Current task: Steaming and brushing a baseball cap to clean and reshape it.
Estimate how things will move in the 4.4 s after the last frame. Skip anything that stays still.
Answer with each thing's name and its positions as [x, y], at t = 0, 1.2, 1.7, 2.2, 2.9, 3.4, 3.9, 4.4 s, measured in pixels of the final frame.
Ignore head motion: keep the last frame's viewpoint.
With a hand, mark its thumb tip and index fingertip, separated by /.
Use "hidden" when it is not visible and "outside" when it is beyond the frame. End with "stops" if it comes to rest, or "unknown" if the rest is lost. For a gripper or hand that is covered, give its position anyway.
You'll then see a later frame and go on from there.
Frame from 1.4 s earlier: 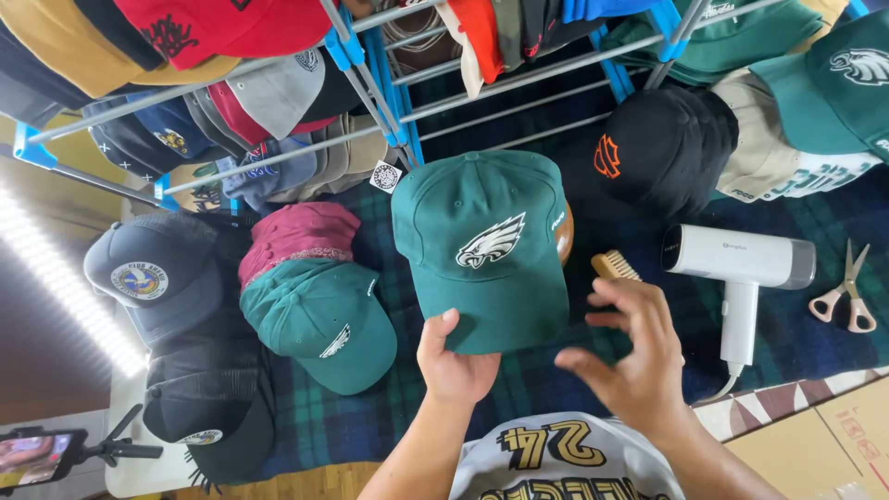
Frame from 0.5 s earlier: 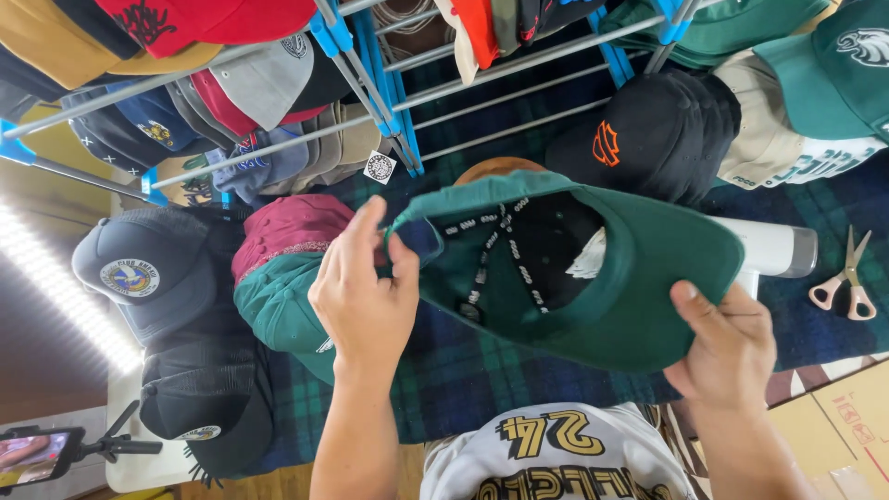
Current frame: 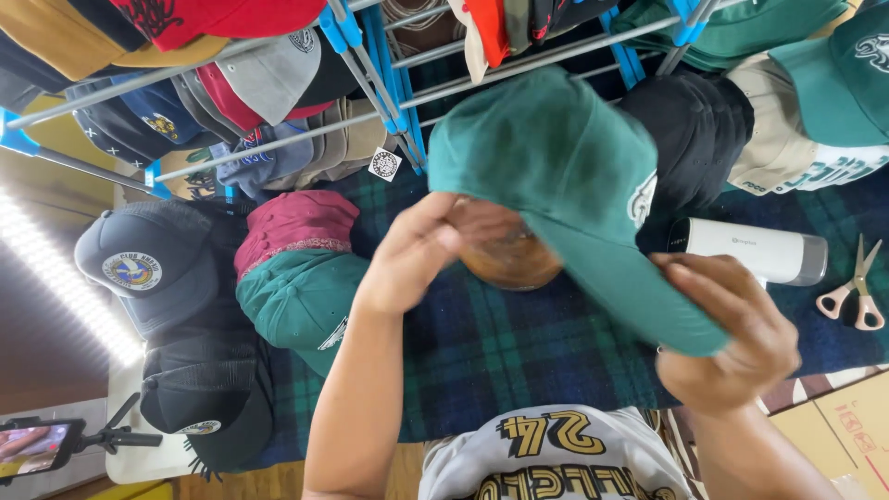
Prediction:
green baseball cap with eagle logo: [563, 194] [529, 199] [509, 236] [514, 239] [516, 245] stops
left hand: [457, 236]/[498, 206] [403, 203]/[404, 204] [393, 207]/[369, 190] [428, 214]/[415, 177] [427, 183]/[488, 168] [424, 226]/[463, 177] [414, 223]/[463, 178] [428, 226]/[462, 183]
right hand: [668, 303]/[674, 272] [582, 256]/[557, 246] [538, 307]/[500, 313] [533, 346]/[544, 296] [597, 169]/[528, 153] [588, 233]/[555, 172] [583, 231]/[550, 172] [583, 223]/[558, 185]

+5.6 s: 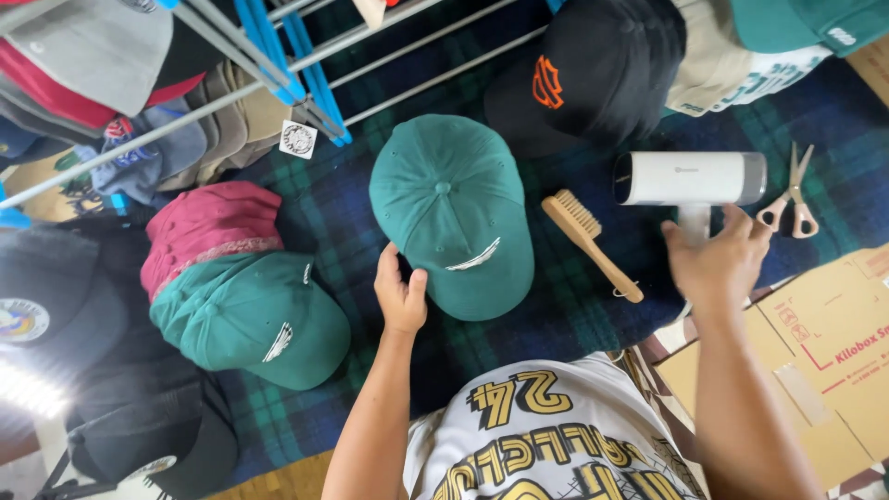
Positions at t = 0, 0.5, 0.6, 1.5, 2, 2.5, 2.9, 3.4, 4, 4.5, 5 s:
white handheld steamer: [692, 187] [713, 192] [724, 217] [581, 287] [476, 345] [571, 311] [578, 277] [587, 270] [611, 172] [608, 157] [607, 152]
left hand: [418, 271]/[404, 237] [419, 273]/[401, 239] [418, 272]/[401, 240] [411, 271]/[401, 240] [399, 269]/[409, 250] [422, 275]/[425, 288] [440, 284]/[438, 271] [457, 297]/[441, 274] [409, 113]/[438, 109] [437, 125]/[450, 115] [435, 125]/[450, 121]
right hand: [671, 222]/[732, 209] [674, 251]/[688, 229] [687, 276]/[686, 247] [567, 324]/[579, 338] [512, 367]/[516, 346] [560, 348]/[568, 324] [553, 313]/[553, 295] [560, 302]/[547, 292] [601, 232]/[591, 216] [598, 216]/[598, 212] [595, 214]/[594, 206]

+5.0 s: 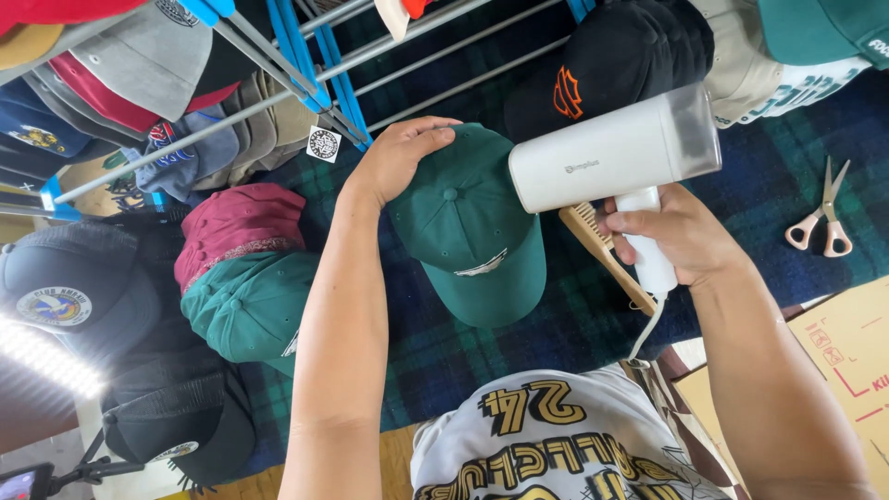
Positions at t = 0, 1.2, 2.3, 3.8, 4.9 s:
white handheld steamer: [618, 161] [629, 186] [554, 227] [584, 107] [607, 138]
left hand: [451, 132]/[466, 127] [449, 132]/[453, 128] [447, 132]/[459, 132] [432, 126]/[449, 128] [402, 101]/[444, 115]
right hand: [608, 222]/[607, 215] [622, 242]/[618, 234] [549, 298]/[564, 278] [596, 129]/[590, 151] [606, 195]/[615, 203]

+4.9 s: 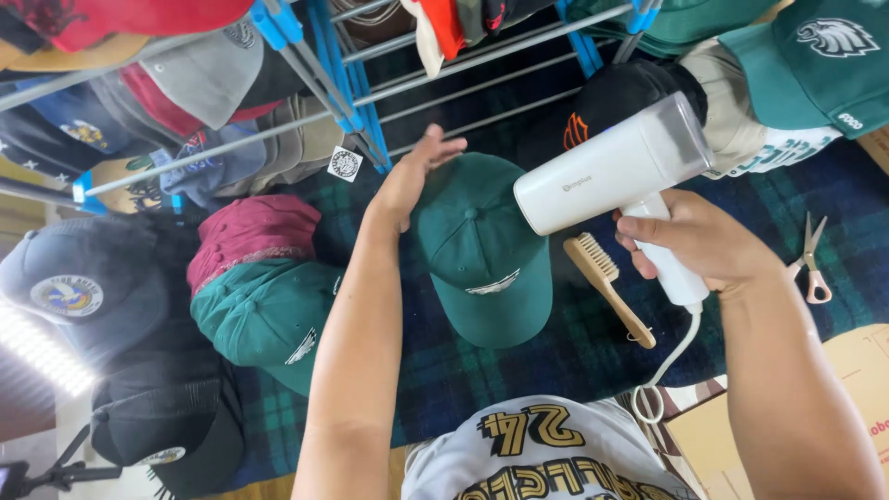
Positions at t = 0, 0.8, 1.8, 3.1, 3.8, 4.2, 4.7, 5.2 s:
green baseball cap with eagle logo: [485, 247] [470, 273] [475, 253] stops
white handheld steamer: [618, 174] [398, 218] [477, 101] [521, 93] [609, 182] [605, 166] [603, 154] [624, 198]
left hand: [435, 126]/[468, 144] [466, 307]/[417, 246] [467, 309]/[419, 245] stops
right hand: [616, 225]/[623, 233] [436, 256]/[457, 255] [508, 98]/[533, 135] [553, 91]/[564, 140] [647, 196]/[610, 218] [642, 181]/[606, 203] [640, 165]/[606, 191] [662, 222]/[627, 247]

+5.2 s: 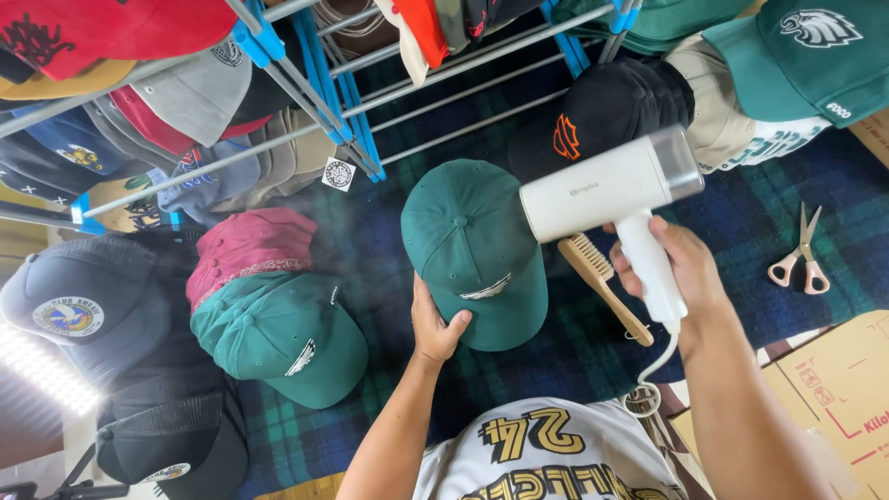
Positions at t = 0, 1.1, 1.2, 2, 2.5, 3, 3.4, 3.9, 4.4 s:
white handheld steamer: [615, 193] [609, 187] [607, 186] [676, 271] [726, 244] [714, 240] stops
left hand: [471, 312]/[416, 253] [470, 310]/[417, 253] [472, 310]/[417, 252] [465, 308]/[424, 254] [464, 308]/[422, 252] [396, 213]/[408, 175] [418, 174]/[445, 156] [388, 173]/[440, 161] [403, 168]/[451, 165]
right hand: [654, 215]/[621, 242] [642, 212]/[599, 215] [640, 209]/[597, 215] [701, 315]/[652, 300] [749, 260]/[705, 265] [599, 221]/[600, 197] [483, 178]/[468, 149] [513, 162]/[472, 154] [510, 128]/[462, 158]

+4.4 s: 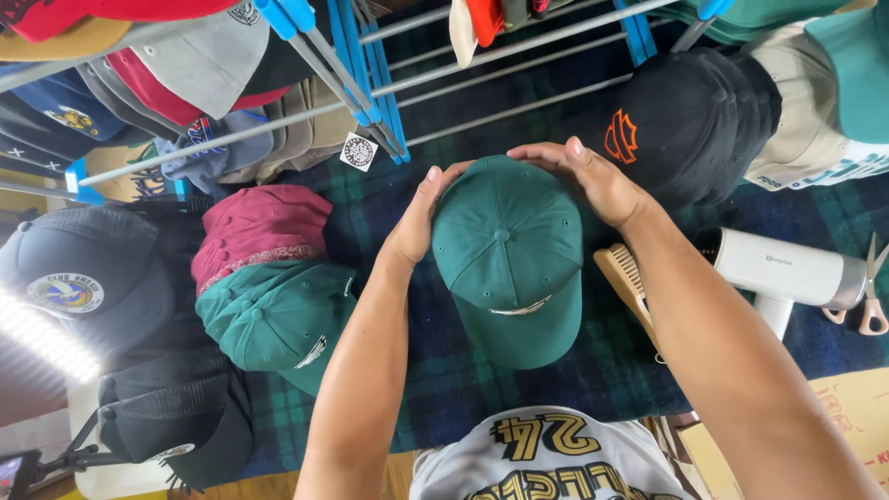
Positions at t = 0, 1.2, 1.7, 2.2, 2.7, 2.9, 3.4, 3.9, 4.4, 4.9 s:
left hand: [439, 169]/[491, 166] [417, 263]/[442, 198] [524, 325]/[418, 223] [482, 335]/[422, 208] [496, 227]/[483, 161] [493, 221]/[482, 163] [442, 203]/[478, 166] [455, 185]/[488, 173] [437, 256]/[408, 227] [426, 239]/[441, 211]
right hand: [572, 137]/[505, 158] [569, 295]/[579, 186] [534, 315]/[591, 230] [601, 280]/[638, 206] [597, 205]/[566, 184] [664, 187]/[664, 171] [583, 223]/[564, 169] [567, 211]/[544, 166] [587, 167]/[546, 157] [610, 203]/[558, 190]

